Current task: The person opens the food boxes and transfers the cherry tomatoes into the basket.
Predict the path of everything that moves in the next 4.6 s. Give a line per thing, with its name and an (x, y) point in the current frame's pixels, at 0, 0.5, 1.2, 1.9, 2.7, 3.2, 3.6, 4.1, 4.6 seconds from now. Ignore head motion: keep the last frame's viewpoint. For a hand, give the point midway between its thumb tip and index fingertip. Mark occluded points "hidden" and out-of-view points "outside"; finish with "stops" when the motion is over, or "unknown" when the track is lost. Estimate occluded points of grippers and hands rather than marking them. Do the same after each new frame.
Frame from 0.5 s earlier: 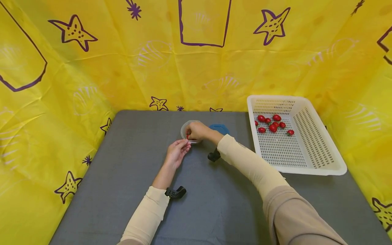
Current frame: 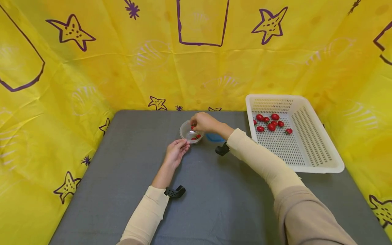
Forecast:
red cherry tomato: (193, 128) (205, 121) (235, 107) (255, 109) (265, 119) (276, 129) (280, 134) stops
right hand: (189, 128) (202, 121) (234, 106) (254, 108) (266, 117) (277, 128) (280, 133) (279, 129) (273, 109)

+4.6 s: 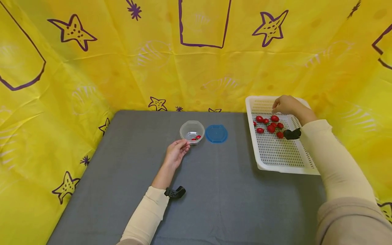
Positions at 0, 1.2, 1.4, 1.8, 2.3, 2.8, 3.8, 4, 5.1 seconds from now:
red cherry tomato: (194, 139) (194, 139) (194, 139) (194, 139) (194, 139) (194, 139) (189, 137) (188, 136) (191, 129)
right hand: (273, 111) (211, 110) (204, 114) (196, 122) (191, 134) (190, 140) (186, 139) (185, 139) (188, 131)

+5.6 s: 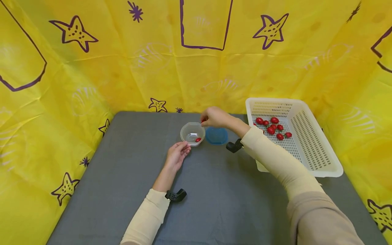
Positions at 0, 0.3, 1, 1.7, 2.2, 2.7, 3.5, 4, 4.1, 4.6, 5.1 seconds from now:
red cherry tomato: (202, 122) (210, 114) (248, 114) (268, 132) (271, 140) stops
right hand: (198, 125) (209, 119) (245, 116) (265, 133) (268, 139) (266, 131) (237, 116) (219, 116) (215, 117) (198, 126) (194, 137)

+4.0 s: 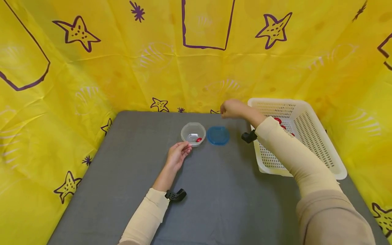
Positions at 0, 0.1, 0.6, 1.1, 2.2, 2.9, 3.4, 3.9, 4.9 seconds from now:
red cherry tomato: (198, 140) (198, 140) (198, 140) (198, 140) hidden (202, 125) (226, 116) (252, 114) (262, 139)
right hand: (220, 116) (217, 117) (199, 127) (195, 137) (192, 137) (199, 129) (223, 120) (250, 116) (260, 141)

